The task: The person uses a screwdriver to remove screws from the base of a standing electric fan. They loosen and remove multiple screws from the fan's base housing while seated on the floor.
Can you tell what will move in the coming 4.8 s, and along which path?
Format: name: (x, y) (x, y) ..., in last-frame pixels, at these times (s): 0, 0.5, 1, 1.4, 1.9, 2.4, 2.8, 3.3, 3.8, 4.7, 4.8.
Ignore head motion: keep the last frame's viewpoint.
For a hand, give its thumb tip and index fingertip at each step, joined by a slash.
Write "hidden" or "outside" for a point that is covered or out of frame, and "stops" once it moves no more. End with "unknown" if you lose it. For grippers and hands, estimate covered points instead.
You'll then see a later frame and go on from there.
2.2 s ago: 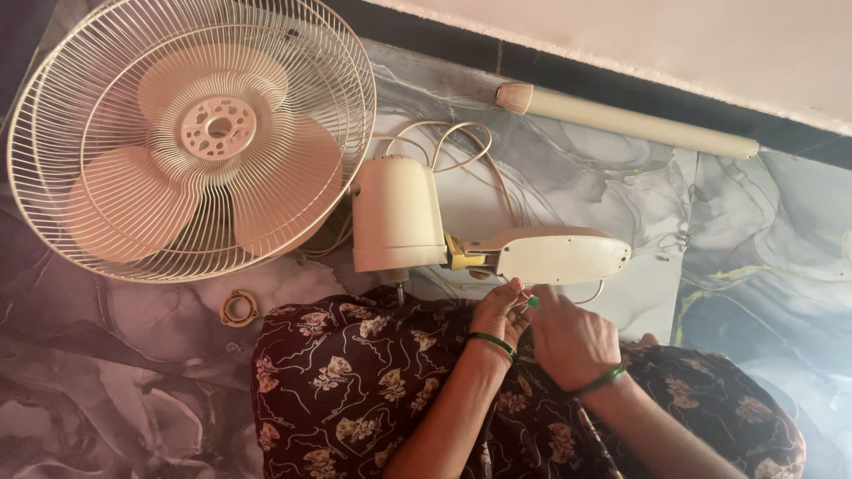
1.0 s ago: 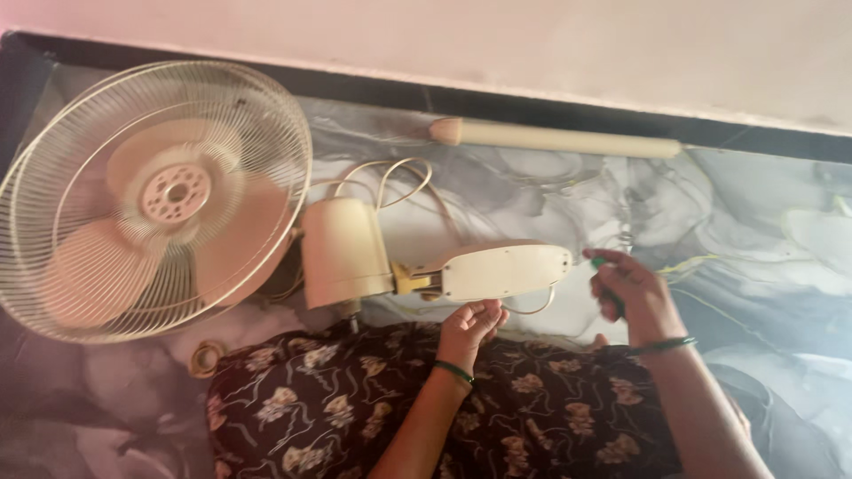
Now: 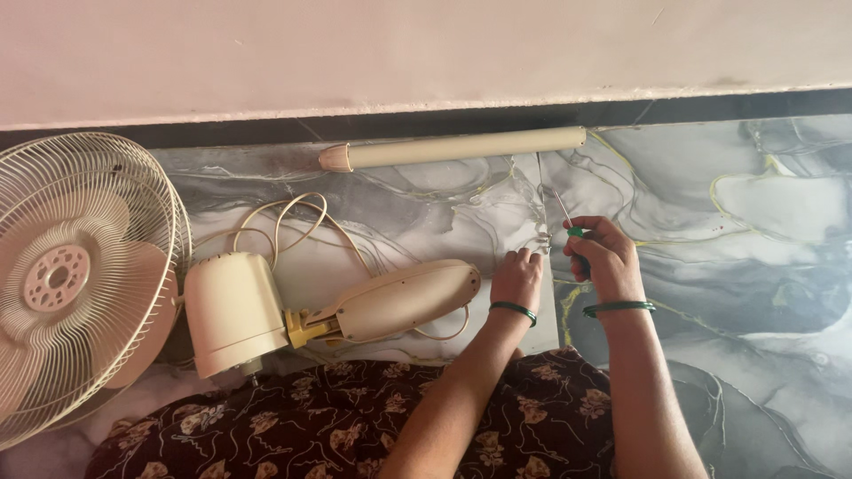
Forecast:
green-handled screwdriver: (574, 232) (573, 230) (524, 248) (524, 246) (520, 246) (519, 246) (513, 247) (494, 277) (484, 270) stops
left hand: (533, 270)/(535, 265) (485, 279)/(491, 268) (467, 260)/(463, 254) (462, 260)/(462, 255) stops
right hand: (576, 241)/(568, 226) (565, 239)/(557, 230) (517, 254)/(511, 248) (515, 253)/(509, 247) (513, 253)/(506, 247) (511, 250)/(506, 246) (504, 253)/(497, 249) (498, 284)/(489, 270) (492, 281)/(480, 266) stops

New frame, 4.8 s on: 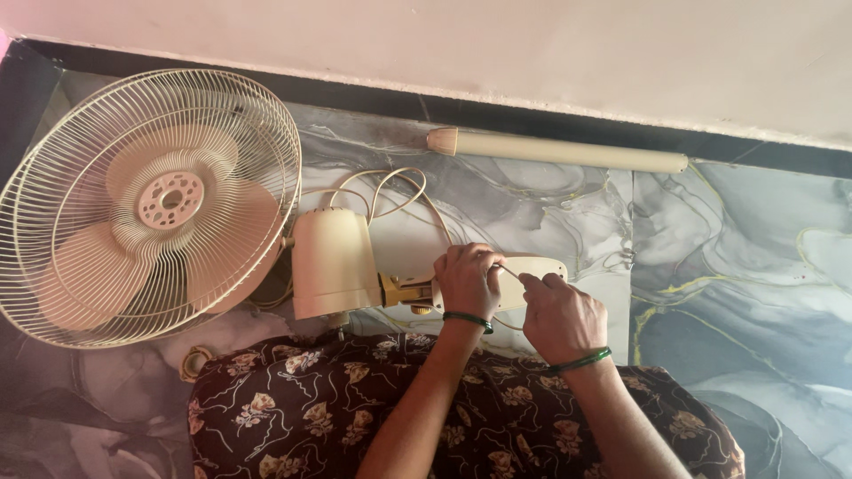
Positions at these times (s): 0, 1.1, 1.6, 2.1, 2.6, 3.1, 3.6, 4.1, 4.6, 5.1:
right hand: (530, 294)/(523, 278) (525, 280)/(522, 281) (543, 303)/(535, 279) (524, 283)/(543, 287) (530, 292)/(533, 279) (521, 278)/(547, 288) (525, 290)/(523, 275) (517, 263)/(543, 271) (538, 292)/(523, 268) (521, 269)/(544, 272)

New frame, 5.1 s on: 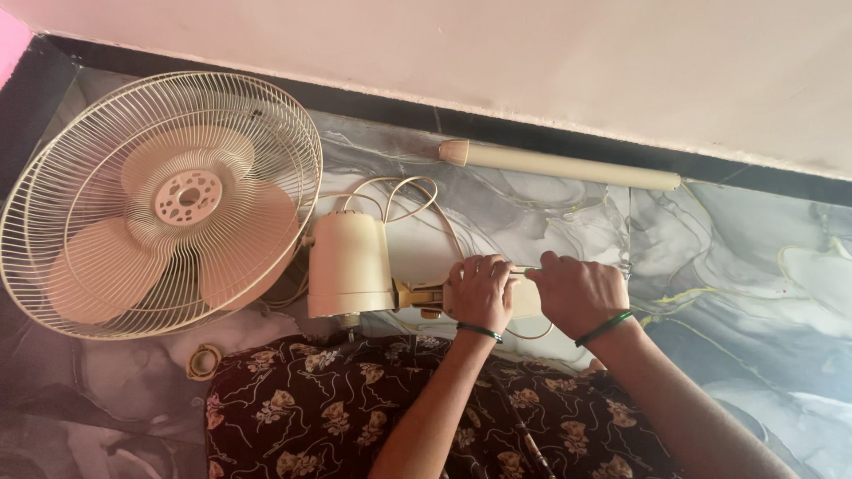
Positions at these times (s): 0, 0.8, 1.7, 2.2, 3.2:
right hand: (530, 272)/(551, 275) (532, 275)/(550, 280) (530, 283)/(540, 281) (540, 283)/(552, 274) (546, 288)/(550, 270)

